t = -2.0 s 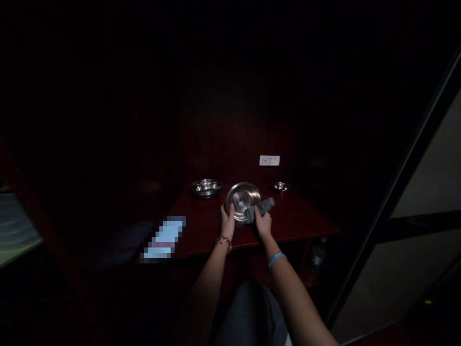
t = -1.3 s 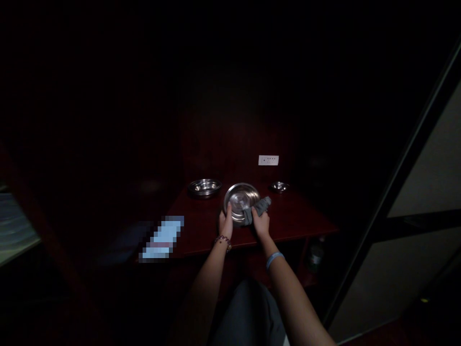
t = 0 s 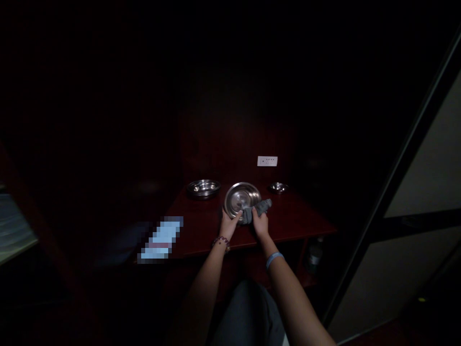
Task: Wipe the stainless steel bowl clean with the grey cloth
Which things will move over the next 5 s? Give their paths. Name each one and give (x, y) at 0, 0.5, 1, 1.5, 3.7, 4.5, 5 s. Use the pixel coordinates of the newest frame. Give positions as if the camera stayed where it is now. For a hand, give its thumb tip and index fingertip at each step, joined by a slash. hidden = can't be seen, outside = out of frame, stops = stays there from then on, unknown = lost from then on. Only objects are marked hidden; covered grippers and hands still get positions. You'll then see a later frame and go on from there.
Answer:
right hand: (254, 208)/(251, 211) (252, 209)/(250, 212) (253, 209)/(252, 210) (256, 208)/(254, 211) (254, 209)/(254, 211) (253, 208)/(251, 212) (242, 211)/(247, 216)

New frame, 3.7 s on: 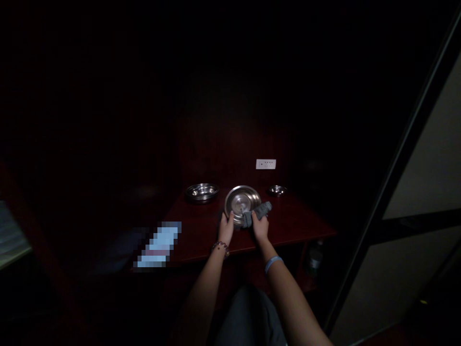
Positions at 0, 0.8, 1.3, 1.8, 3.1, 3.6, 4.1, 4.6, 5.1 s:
grey cloth: (256, 213) (255, 215) (247, 212) (250, 215) (251, 214) (254, 214) stops
left hand: (233, 212)/(232, 207) (238, 218)/(233, 209) (234, 216)/(229, 209) (236, 216)/(232, 207) (240, 218)/(240, 212) unknown
right hand: (253, 212)/(253, 214) (252, 212)/(250, 215) (241, 215)/(246, 220) (246, 214)/(248, 218) (245, 215)/(245, 213) (249, 212)/(249, 213) stops

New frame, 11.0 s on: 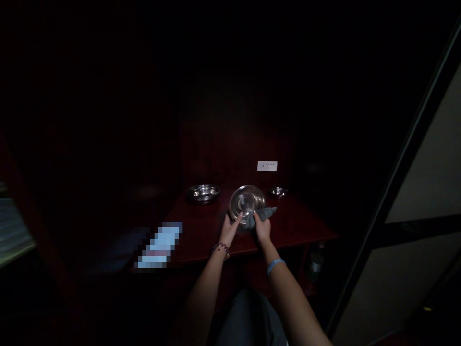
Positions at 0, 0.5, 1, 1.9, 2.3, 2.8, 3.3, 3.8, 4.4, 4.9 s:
left hand: (241, 214)/(237, 208) (244, 220)/(245, 219) (234, 212)/(236, 212) (239, 218)/(239, 220) (234, 212)/(237, 212) (245, 221)/(244, 220) (235, 213)/(236, 211) (246, 220)/(243, 221) (244, 221)/(243, 224) (236, 214)/(236, 213)

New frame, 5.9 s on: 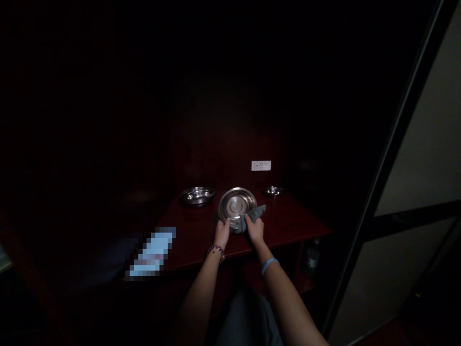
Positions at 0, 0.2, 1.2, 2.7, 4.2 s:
left hand: (228, 218)/(229, 213) (225, 217)/(229, 215) (230, 218)/(230, 214) (235, 219)/(234, 214) (234, 218)/(236, 220)

